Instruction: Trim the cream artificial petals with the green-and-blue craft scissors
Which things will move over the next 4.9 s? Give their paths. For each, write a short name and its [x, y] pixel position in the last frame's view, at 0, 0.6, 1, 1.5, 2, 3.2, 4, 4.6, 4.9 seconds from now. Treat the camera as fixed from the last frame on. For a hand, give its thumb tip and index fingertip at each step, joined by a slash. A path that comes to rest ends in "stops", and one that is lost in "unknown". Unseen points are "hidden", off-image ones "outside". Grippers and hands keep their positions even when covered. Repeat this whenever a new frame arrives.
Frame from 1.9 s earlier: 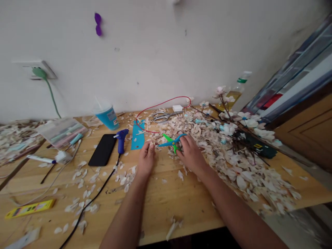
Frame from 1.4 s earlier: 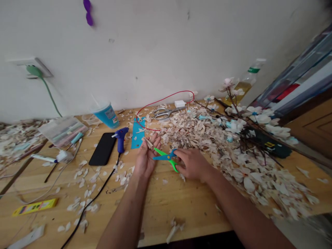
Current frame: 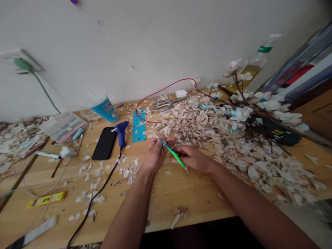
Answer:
green-and-blue craft scissors: [171, 150] [172, 150] [171, 149] [172, 148] [172, 148] [176, 136] [168, 147] [171, 146] [171, 147]
left hand: [162, 139]/[164, 139] [161, 139]/[164, 143] [162, 140]/[165, 143] [162, 140]/[165, 138] [168, 144]/[169, 144] [156, 137]/[151, 135] [160, 138]/[155, 136] [163, 139]/[157, 135] [164, 140]/[157, 134]
right hand: [173, 161]/[174, 161] [176, 154]/[179, 163] [174, 160]/[180, 163] [176, 159]/[180, 161] [176, 160]/[179, 162] [176, 147]/[174, 141] [170, 155]/[175, 156] stops

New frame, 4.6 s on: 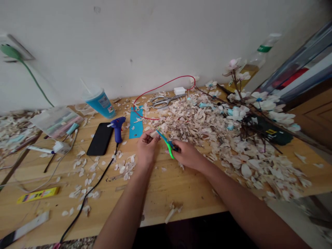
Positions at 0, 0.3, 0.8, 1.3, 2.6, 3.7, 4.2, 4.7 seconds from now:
left hand: [160, 135]/[154, 132] [161, 137]/[154, 131] [160, 137]/[153, 132] [159, 138]/[154, 135] [163, 139]/[160, 139] [159, 136]/[159, 137] [161, 137]/[161, 142] [163, 139]/[160, 138]
right hand: [167, 152]/[172, 153] [167, 152]/[173, 154] [169, 151]/[173, 152] [171, 151]/[174, 151] [174, 151]/[175, 150] [177, 147]/[177, 147] [175, 150]/[177, 150] [175, 150]/[176, 148]

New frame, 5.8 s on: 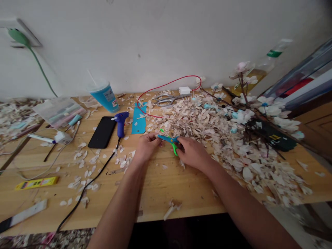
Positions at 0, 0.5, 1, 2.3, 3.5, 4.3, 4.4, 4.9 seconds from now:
left hand: [165, 138]/[163, 142] [164, 139]/[164, 140] [167, 140]/[166, 142] [164, 134]/[163, 137] [163, 138]/[161, 145] [162, 139]/[163, 135] stops

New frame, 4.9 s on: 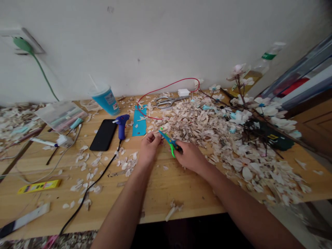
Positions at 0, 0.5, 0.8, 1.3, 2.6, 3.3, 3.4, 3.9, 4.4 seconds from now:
green-and-blue craft scissors: [170, 142] [170, 143] [173, 138] [174, 138] [178, 134] [173, 140] [172, 143] stops
left hand: [162, 134]/[162, 136] [157, 130]/[159, 137] [154, 129]/[155, 136] [155, 129]/[155, 140] [158, 132]/[155, 130] [159, 134]/[154, 130] [158, 133]/[154, 131] [161, 134]/[154, 128] [160, 133]/[155, 131]
right hand: [173, 150]/[176, 152] [175, 151]/[177, 152] [177, 147]/[179, 149] [182, 145]/[181, 142] [186, 139]/[184, 135] [180, 148]/[181, 149] [179, 151]/[181, 152] [177, 152]/[180, 154] [173, 152]/[179, 154]

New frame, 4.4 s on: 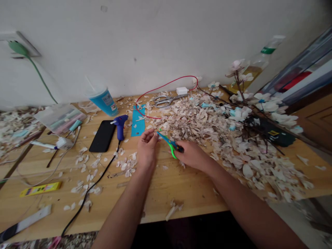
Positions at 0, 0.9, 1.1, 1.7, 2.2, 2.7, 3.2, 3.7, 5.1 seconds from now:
left hand: [158, 133]/[154, 131] [161, 134]/[162, 135] [162, 135]/[162, 135] [163, 136]/[163, 135] [161, 134]/[162, 135] [161, 134]/[162, 136] [163, 136]/[162, 137] [164, 136]/[162, 138] [165, 137]/[162, 142]

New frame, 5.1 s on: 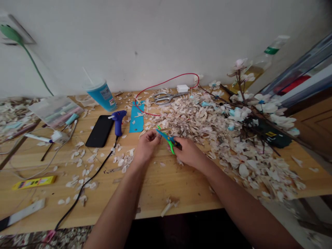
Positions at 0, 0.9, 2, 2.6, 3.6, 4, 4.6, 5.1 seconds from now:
cream artificial petal: [157, 133] [156, 131] [156, 132] [157, 133] [155, 136] [153, 139] [155, 135] [155, 136]

